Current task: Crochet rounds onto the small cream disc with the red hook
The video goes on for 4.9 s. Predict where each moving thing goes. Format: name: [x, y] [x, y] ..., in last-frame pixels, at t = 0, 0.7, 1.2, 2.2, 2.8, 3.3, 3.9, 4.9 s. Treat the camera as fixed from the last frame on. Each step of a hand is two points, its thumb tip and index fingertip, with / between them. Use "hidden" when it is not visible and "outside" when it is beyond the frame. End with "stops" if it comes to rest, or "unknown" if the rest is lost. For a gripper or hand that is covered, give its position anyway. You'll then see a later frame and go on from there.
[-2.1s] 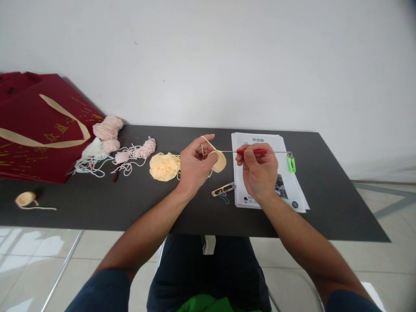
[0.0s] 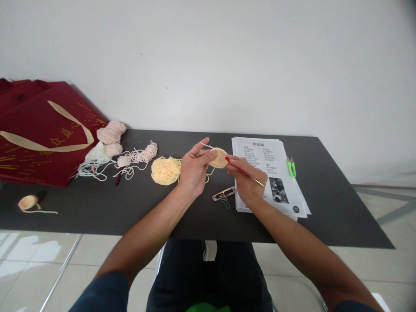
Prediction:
red crochet hook: [238, 168] [252, 161] [255, 157] [238, 155] [239, 169] [245, 155] [251, 155] [248, 157]
small cream crocheted disc: [218, 158] [214, 164] [213, 168] [219, 165] [218, 166] [216, 165] [211, 166] [213, 166]
left hand: [218, 152]/[210, 139] [217, 157]/[210, 135] [218, 161]/[216, 138] [223, 157]/[217, 138] [222, 154]/[218, 140] [224, 159]/[218, 141] [219, 158]/[217, 138] [221, 161]/[218, 140]
right hand: [227, 168]/[229, 162] [240, 159]/[246, 158] [247, 156]/[251, 156] [240, 154]/[240, 154] [229, 170]/[229, 164] [244, 153]/[244, 154] [249, 154]/[251, 154] [244, 154]/[246, 155]

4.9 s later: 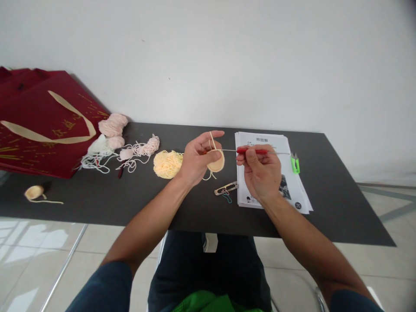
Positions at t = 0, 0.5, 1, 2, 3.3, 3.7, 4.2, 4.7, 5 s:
red crochet hook: [253, 151] [254, 152] [252, 151] [235, 144] [254, 149] [249, 157] [238, 164] [246, 148] [250, 153]
small cream crocheted disc: [216, 160] [212, 161] [207, 165] [216, 157] [219, 158] [218, 155] [220, 150] [222, 157] [215, 156]
left hand: [225, 155]/[222, 133] [221, 156]/[222, 132] [216, 160]/[225, 147] [222, 149]/[216, 131] [219, 151]/[214, 132] [217, 148]/[210, 133] [221, 145]/[211, 131] [224, 151]/[217, 131] [220, 149]/[212, 130]
right hand: [249, 148]/[250, 149] [249, 151]/[253, 151] [251, 149]/[252, 151] [228, 140]/[232, 141] [243, 147]/[250, 148] [235, 153]/[242, 153] [225, 160]/[227, 155] [237, 149]/[241, 147] [237, 150]/[244, 150]

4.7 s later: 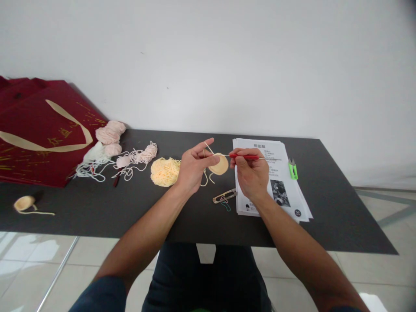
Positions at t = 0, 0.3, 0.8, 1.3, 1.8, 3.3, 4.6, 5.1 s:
red crochet hook: [243, 156] [248, 161] [252, 158] [240, 155] [236, 171] [246, 162] [244, 158] [237, 156]
small cream crocheted disc: [220, 165] [212, 163] [211, 164] [215, 165] [214, 163] [201, 169] [201, 172] [219, 167]
left hand: [221, 159]/[215, 139] [217, 157]/[210, 138] [215, 158]/[214, 140] [220, 156]/[214, 140] [218, 151]/[213, 139] [208, 163]/[218, 150] [207, 164]/[217, 156] [223, 159]/[221, 148]
right hand: [235, 157]/[238, 155] [234, 158]/[242, 158] [240, 157]/[248, 156] [235, 152]/[237, 153] [223, 168]/[226, 162] [235, 162]/[242, 161] [238, 159]/[243, 157] [234, 155]/[236, 155]

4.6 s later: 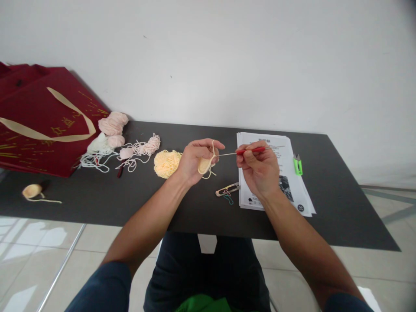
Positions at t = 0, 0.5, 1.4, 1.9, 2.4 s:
red crochet hook: [251, 151] [242, 149] [254, 151] [254, 154] [247, 165]
small cream crocheted disc: [206, 164] [224, 160] [221, 159] [221, 158] [220, 154]
left hand: [212, 157]/[223, 148] [228, 151]/[226, 140] [221, 151]/[220, 135] [219, 150]/[217, 136] [218, 146]/[212, 135]
right hand: [245, 151]/[249, 150] [240, 147]/[242, 148] [244, 150]/[251, 150] [242, 151]/[250, 152] [234, 160]/[234, 158]

